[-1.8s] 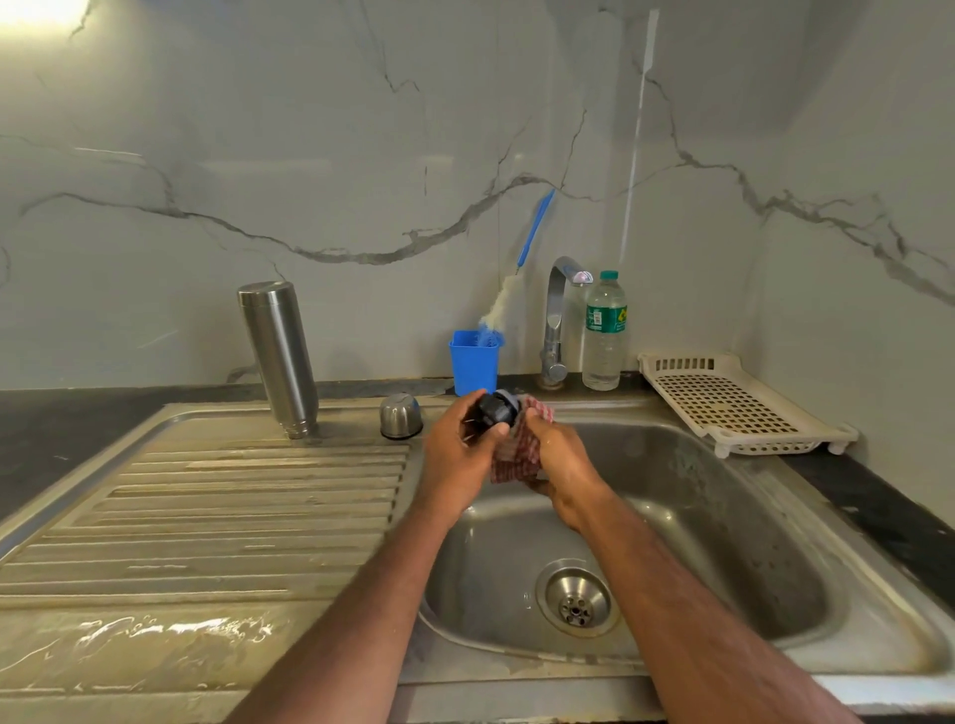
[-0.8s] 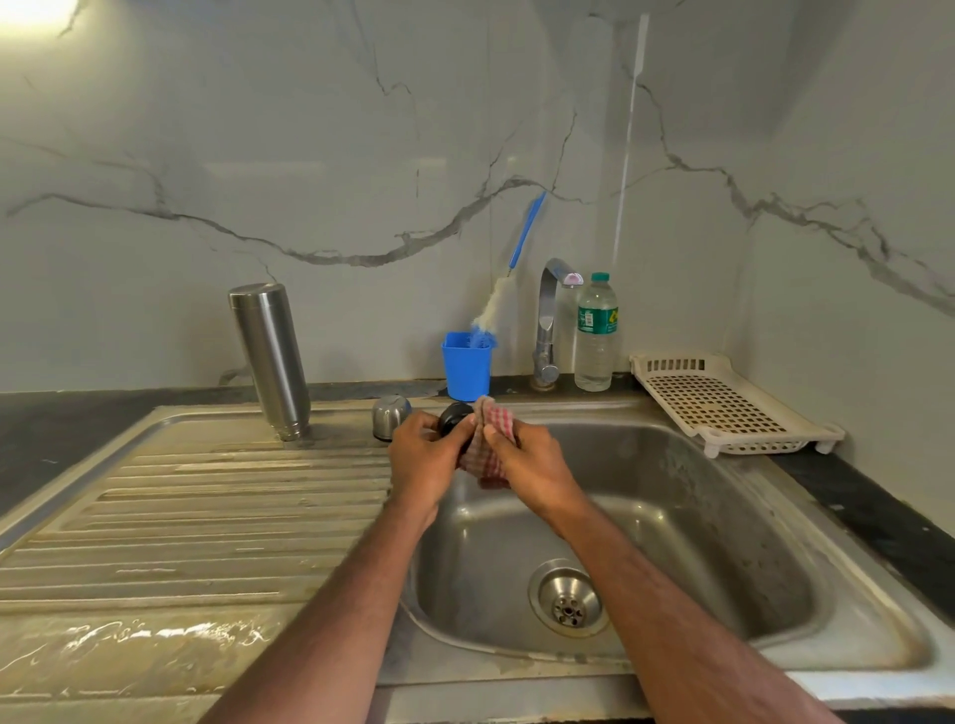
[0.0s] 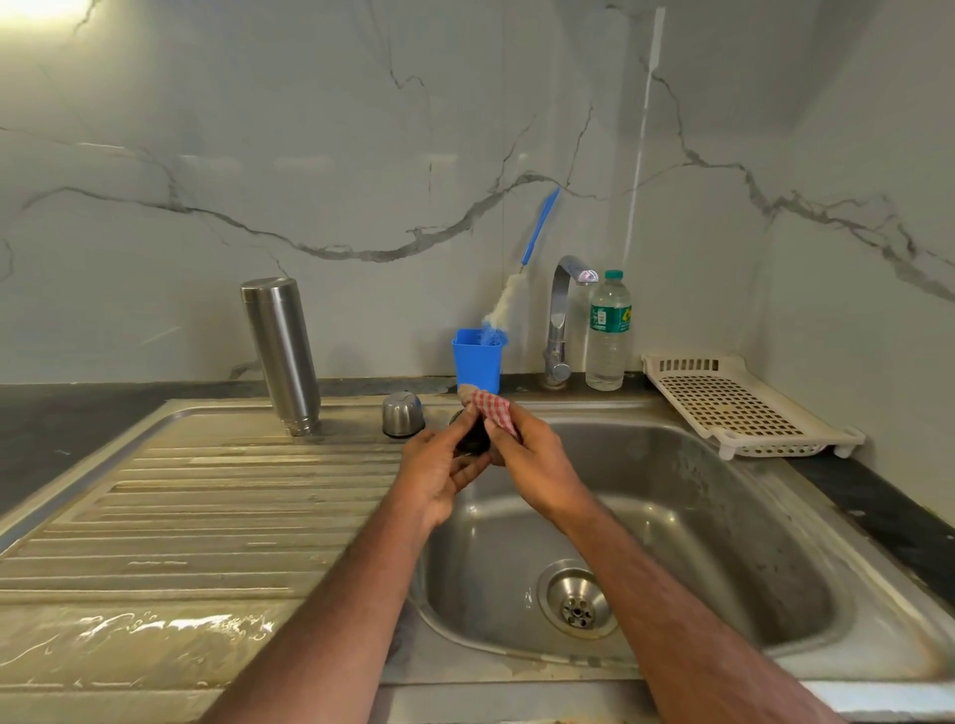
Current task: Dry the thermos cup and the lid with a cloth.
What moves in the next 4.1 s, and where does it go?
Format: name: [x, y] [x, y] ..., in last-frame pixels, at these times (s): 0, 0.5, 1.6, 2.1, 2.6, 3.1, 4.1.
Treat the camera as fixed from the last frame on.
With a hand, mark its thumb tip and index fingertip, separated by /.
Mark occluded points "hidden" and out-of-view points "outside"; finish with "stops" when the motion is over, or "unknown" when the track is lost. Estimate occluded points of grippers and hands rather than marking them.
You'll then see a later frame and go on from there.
black thermos stopper lid: [473, 434] [504, 420] [502, 431] [465, 413] [488, 419] [480, 409] [485, 420]
red checkered cloth: [492, 411] [514, 429] [506, 404] [516, 435] [519, 427] [537, 445] [516, 421]
left hand: [477, 408]/[483, 423] [493, 420]/[500, 400] [501, 425]/[508, 440] [492, 428]/[467, 395] [499, 429]/[485, 409] [483, 405]/[485, 409] [496, 424]/[486, 412]
right hand: [489, 425]/[477, 396] [486, 429]/[495, 403] [523, 397]/[490, 395] [543, 400]/[515, 410] [512, 407]/[497, 406] [545, 411]/[533, 420] [513, 396]/[496, 399]

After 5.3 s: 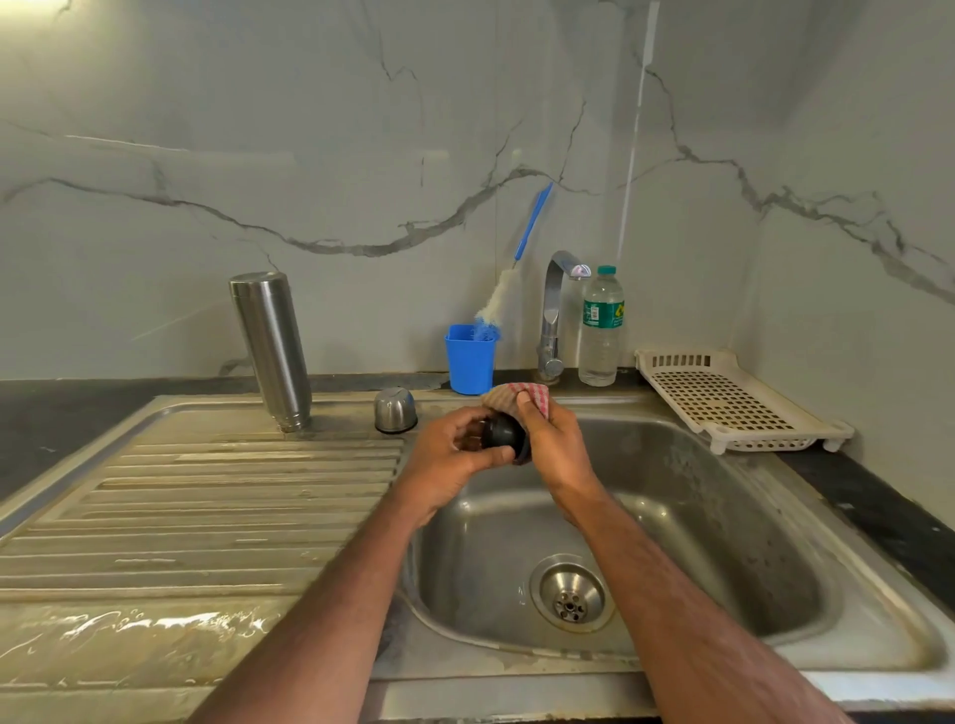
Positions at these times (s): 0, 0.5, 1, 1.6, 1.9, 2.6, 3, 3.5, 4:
black thermos stopper lid: [504, 434] [480, 407] [471, 413] [470, 422] [489, 424] [490, 437] [495, 432] [500, 419] [519, 426]
red checkered cloth: [519, 403] [520, 433] [508, 441] [500, 415] [515, 417] [515, 434] [524, 434] [553, 415] [530, 452]
left hand: [512, 454]/[502, 418] [493, 429]/[470, 397] [487, 426]/[467, 401] [490, 429]/[473, 413] [505, 444]/[492, 410] [501, 436]/[489, 432] [503, 460]/[498, 410] [497, 429]/[491, 396] [507, 431]/[509, 421]
right hand: [524, 393]/[501, 397] [542, 399]/[525, 404] [513, 404]/[498, 404] [503, 424]/[486, 390] [512, 419]/[502, 399] [508, 431]/[501, 404] [517, 421]/[511, 407] [560, 398]/[561, 391] [543, 405]/[517, 423]

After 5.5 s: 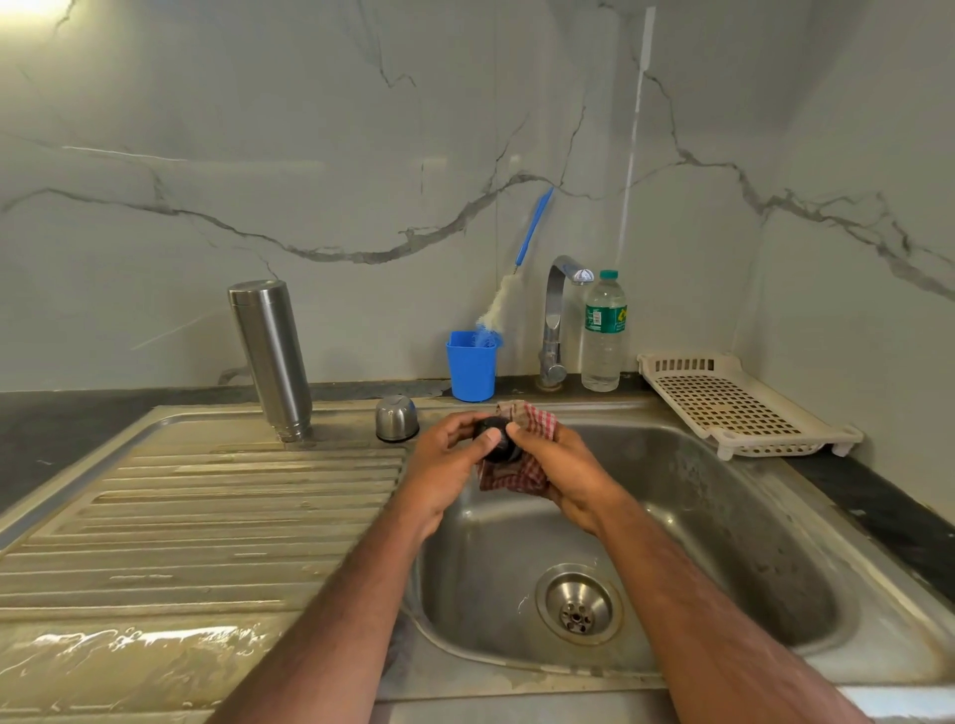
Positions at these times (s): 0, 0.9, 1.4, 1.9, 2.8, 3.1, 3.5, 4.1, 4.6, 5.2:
black thermos stopper lid: [498, 440] [483, 420] [412, 405] [326, 413] [349, 411] [343, 416] stops
small steel thermos cup: [395, 418] [395, 418] [395, 418] [395, 418] [395, 418] [405, 414] [471, 434] [474, 452] [479, 451] [487, 434]
red checkered cloth: [518, 454] [520, 458] [501, 431] [456, 432] [446, 434] [455, 439] [512, 443] [497, 433] [511, 437] [514, 435]
left hand: [495, 430]/[492, 416] [493, 442]/[480, 397] [432, 420]/[406, 382] [343, 428]/[324, 404] [365, 410]/[352, 404] [417, 422]/[393, 391] [494, 449]/[461, 414] [492, 452]/[478, 437] [471, 427]/[473, 438] [495, 431]/[487, 427]
right hand: [507, 425]/[503, 419] [534, 416]/[511, 425] [510, 405]/[502, 402] [447, 423]/[451, 418] [438, 434]/[440, 430] [448, 422]/[450, 424] [514, 420]/[513, 417] [493, 436]/[474, 422] [505, 425]/[489, 416] [510, 410]/[487, 410]

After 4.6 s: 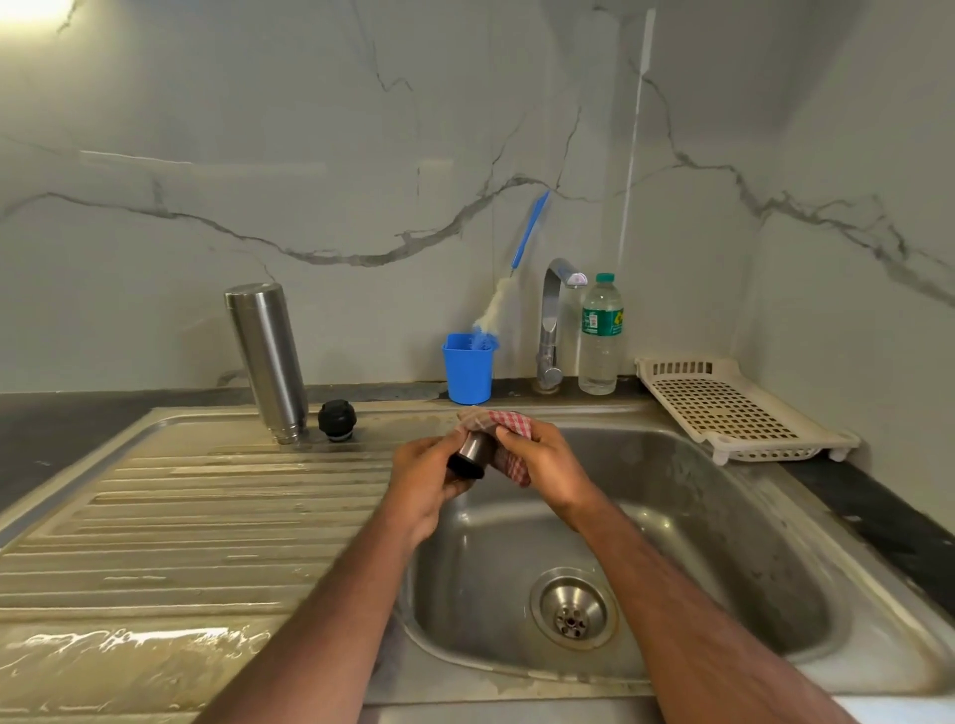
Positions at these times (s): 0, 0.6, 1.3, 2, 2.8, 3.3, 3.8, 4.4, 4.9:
small steel thermos cup: [472, 454] [480, 437] [474, 433] [489, 441] [518, 457] [525, 446] [514, 446] [493, 427] [470, 432]
red checkered cloth: [504, 440] [507, 438] [504, 445] [521, 446] [531, 486] [523, 408] [517, 407] [518, 431] [501, 435]
left hand: [464, 431]/[467, 441] [487, 434]/[481, 430] [487, 427]/[478, 418] [511, 459]/[494, 423] [528, 486]/[515, 430] [519, 438]/[529, 453] [519, 443]/[515, 427] [489, 419]/[493, 411] [486, 426]/[472, 422]
right hand: [498, 428]/[482, 419] [503, 413]/[480, 413] [505, 415]/[488, 413] [526, 419]/[498, 422] [536, 430]/[513, 445] [540, 404]/[514, 405] [532, 403]/[503, 405] [525, 400]/[497, 396] [499, 408]/[480, 405]

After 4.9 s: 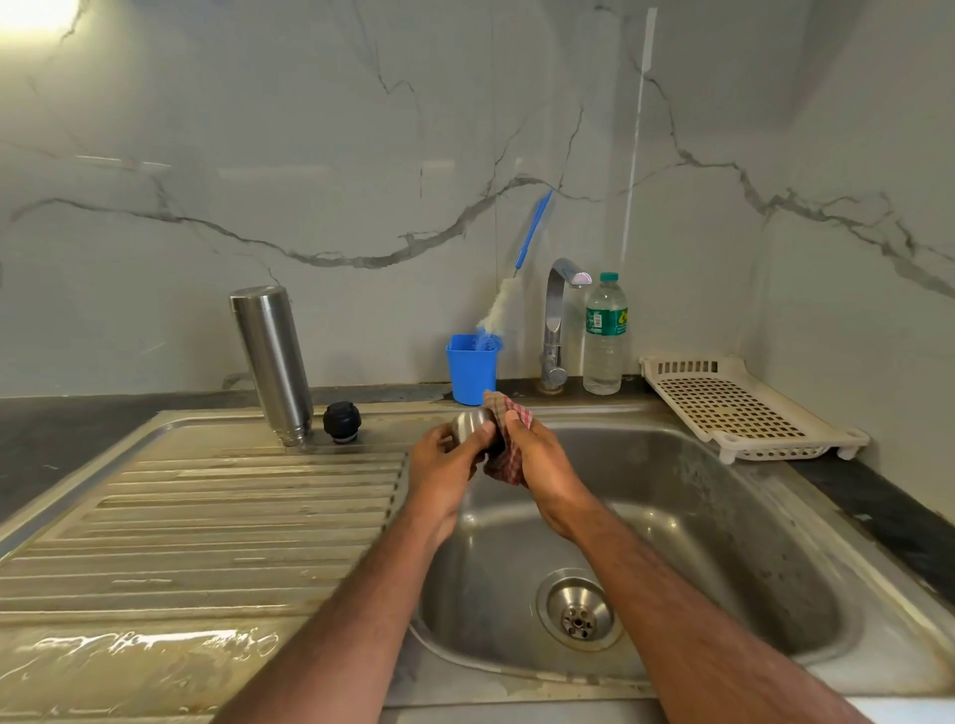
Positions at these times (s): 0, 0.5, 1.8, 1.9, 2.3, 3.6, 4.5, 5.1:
small steel thermos cup: [475, 433] [500, 429] [486, 457] [501, 456] [494, 445] [465, 429] [460, 429] [522, 431]
red checkered cloth: [506, 436] [520, 454] [501, 427] [519, 427] [511, 418] [497, 420] [494, 418] [542, 463]
left hand: [491, 427]/[477, 423] [506, 426]/[502, 411] [516, 478]/[499, 443] [517, 469]/[505, 436] [514, 462]/[500, 438] [441, 405]/[483, 444] [443, 402]/[487, 438] [525, 459]/[523, 400]
right hand: [504, 409]/[485, 405] [537, 409]/[505, 415] [500, 414]/[475, 422] [528, 405]/[498, 416] [523, 403]/[491, 401] [492, 452]/[470, 438] [478, 449]/[477, 452] [552, 411]/[529, 422]

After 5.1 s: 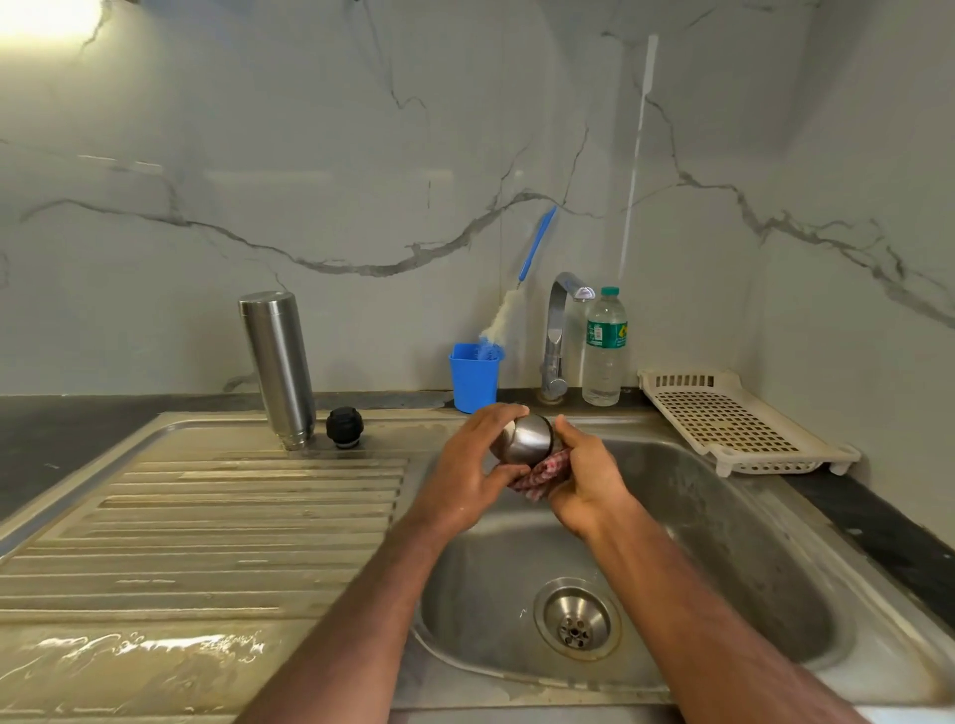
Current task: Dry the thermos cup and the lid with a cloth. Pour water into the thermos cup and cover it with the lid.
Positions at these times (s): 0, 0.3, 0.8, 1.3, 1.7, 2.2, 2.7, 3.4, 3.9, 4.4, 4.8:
small steel thermos cup: [524, 440] [483, 435] [443, 427] [412, 415] [413, 426] stops
red checkered cloth: [543, 472] [570, 436] [498, 430] [493, 450] [495, 453] [528, 442] [770, 376] [783, 440] stops
plastic water bottle with green label: [604, 346] [604, 346] [604, 346] [604, 346] [604, 346] [604, 346] [604, 346] [604, 346] [602, 350] [604, 418] [564, 505]
left hand: [527, 468]/[527, 409] [495, 448]/[471, 412] [465, 440]/[436, 399] [433, 429]/[405, 401] [431, 439]/[402, 416] [471, 445]/[455, 457] [619, 457]/[604, 462] [601, 392]/[594, 394] [571, 388]/[566, 389] [625, 478]/[565, 416] [615, 534]/[579, 473]
right hand: [554, 421]/[531, 432] [610, 404]/[582, 413] [513, 419]/[498, 406] [498, 435]/[495, 426] [495, 438]/[495, 426] [528, 423]/[531, 411] [727, 370]/[738, 372] [648, 344]/[649, 331] [600, 299]/[598, 289] [617, 363]/[617, 352] [594, 445]/[595, 430]

